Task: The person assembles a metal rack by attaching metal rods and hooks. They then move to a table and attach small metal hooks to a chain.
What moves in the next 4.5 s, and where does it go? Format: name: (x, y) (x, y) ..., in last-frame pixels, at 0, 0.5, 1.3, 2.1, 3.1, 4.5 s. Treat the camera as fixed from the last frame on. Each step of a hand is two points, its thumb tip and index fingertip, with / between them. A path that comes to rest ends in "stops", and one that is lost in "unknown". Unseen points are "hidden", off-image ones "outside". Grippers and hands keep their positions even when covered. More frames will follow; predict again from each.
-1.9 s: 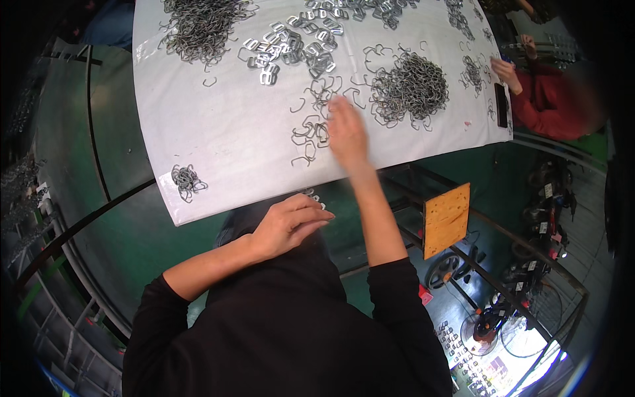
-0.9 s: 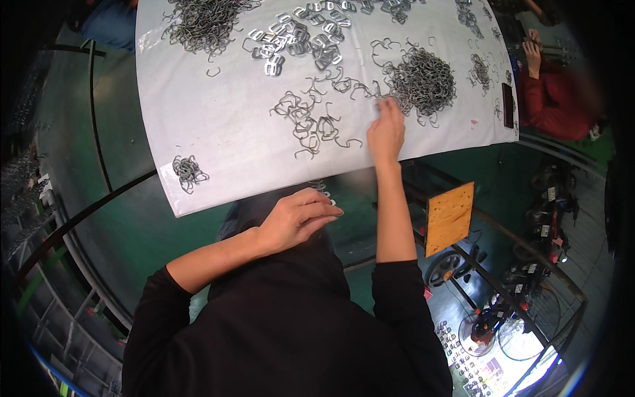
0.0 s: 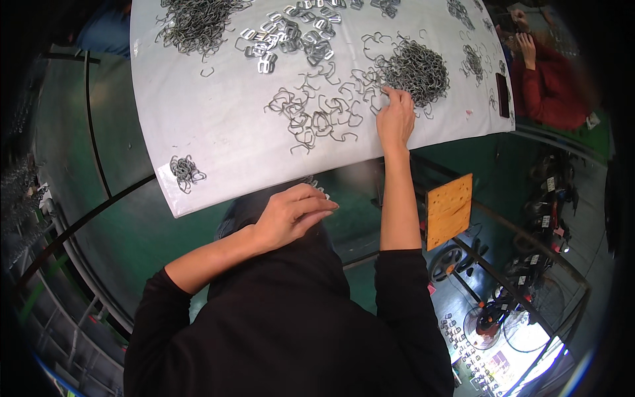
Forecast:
chain of metal buckles and hooks: (319, 189) (318, 190) (319, 197) (325, 200) (329, 192) (325, 199)
C-shaped wire hook: hidden (352, 88) (337, 201) (338, 212) hidden hidden
flat silver buckle: (267, 64) (267, 64) (267, 64) (270, 61) (333, 201) (334, 209)
left hand: (325, 214)/(333, 207) (320, 213)/(330, 205) (319, 198)/(319, 190) (271, 70)/(263, 63) (323, 202)/(330, 197) (297, 133)/(299, 125)
right hand: (389, 106)/(383, 92) (352, 92)/(355, 90) (341, 208)/(356, 206) (337, 218)/(350, 229) (349, 159)/(352, 160) (337, 217)/(350, 229)

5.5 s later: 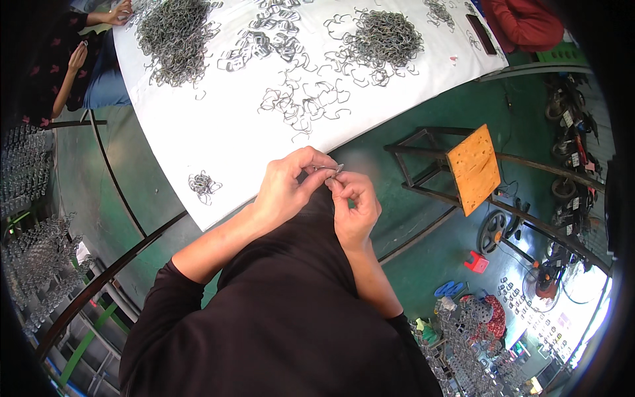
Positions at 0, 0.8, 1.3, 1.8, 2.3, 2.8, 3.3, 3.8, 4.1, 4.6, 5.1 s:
chain of metal buckles and hooks: (328, 174) (332, 159) (330, 161) (339, 171) (344, 169) (338, 164) (334, 170) (331, 161) (327, 166) (334, 176) (318, 172)
flat silver buckle: (332, 169) (343, 170) (344, 171) (343, 169) (357, 173) (349, 169) hidden hidden hidden hidden hidden
C-shaped wire hook: hidden hidden (328, 79) (358, 171) (366, 181) (357, 177) hidden hidden hidden hidden hidden
flat silver buckle: hidden hidden hidden hidden hidden (238, 58) (334, 162) (342, 173) (337, 178) (339, 178) (323, 176)
left hand: (329, 172)/(330, 162) (334, 179)/(337, 170) (336, 180)/(340, 171) (336, 173)/(341, 166) (275, 97)/(274, 87) (244, 64)/(244, 62) (338, 168)/(344, 157) (329, 180)/(338, 169) (327, 185)/(336, 174) (328, 185)/(337, 174) (316, 180)/(321, 171)
right hand: (331, 182)/(343, 191) (343, 98)/(347, 96) (329, 83)/(332, 79) (363, 175)/(375, 168) (362, 186)/(379, 195) (356, 181)/(369, 193) (342, 178)/(356, 190) (355, 155)/(363, 153) (310, 93)/(314, 92) (346, 85)/(351, 86) (310, 100)/(314, 98)

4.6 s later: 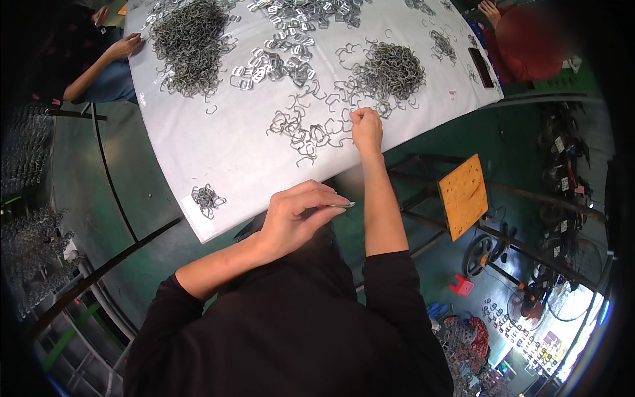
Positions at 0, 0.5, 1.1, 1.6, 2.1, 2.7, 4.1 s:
chain of metal buckles and hooks: (340, 203) (325, 199) (344, 214) (372, 261) (406, 306) (473, 327) outside
flat silver buckle: (344, 205) (329, 202) (348, 197) (386, 245) (425, 289) (482, 334) hidden
C-shaped wire hook: hidden hidden hidden (407, 275) (433, 307) (487, 338) hidden
left hand: (334, 211)/(344, 202) (322, 206)/(328, 198) (343, 195)/(348, 190) (383, 246)/(390, 245) (422, 289)/(430, 287) (470, 307)/(479, 306) (498, 246)/(499, 250)
right hand: (350, 113)/(354, 115) (314, 124)/(317, 122) (398, 203)/(410, 205) (406, 281)/(408, 284) (435, 309)/(434, 313) (483, 342)/(490, 341) unknown

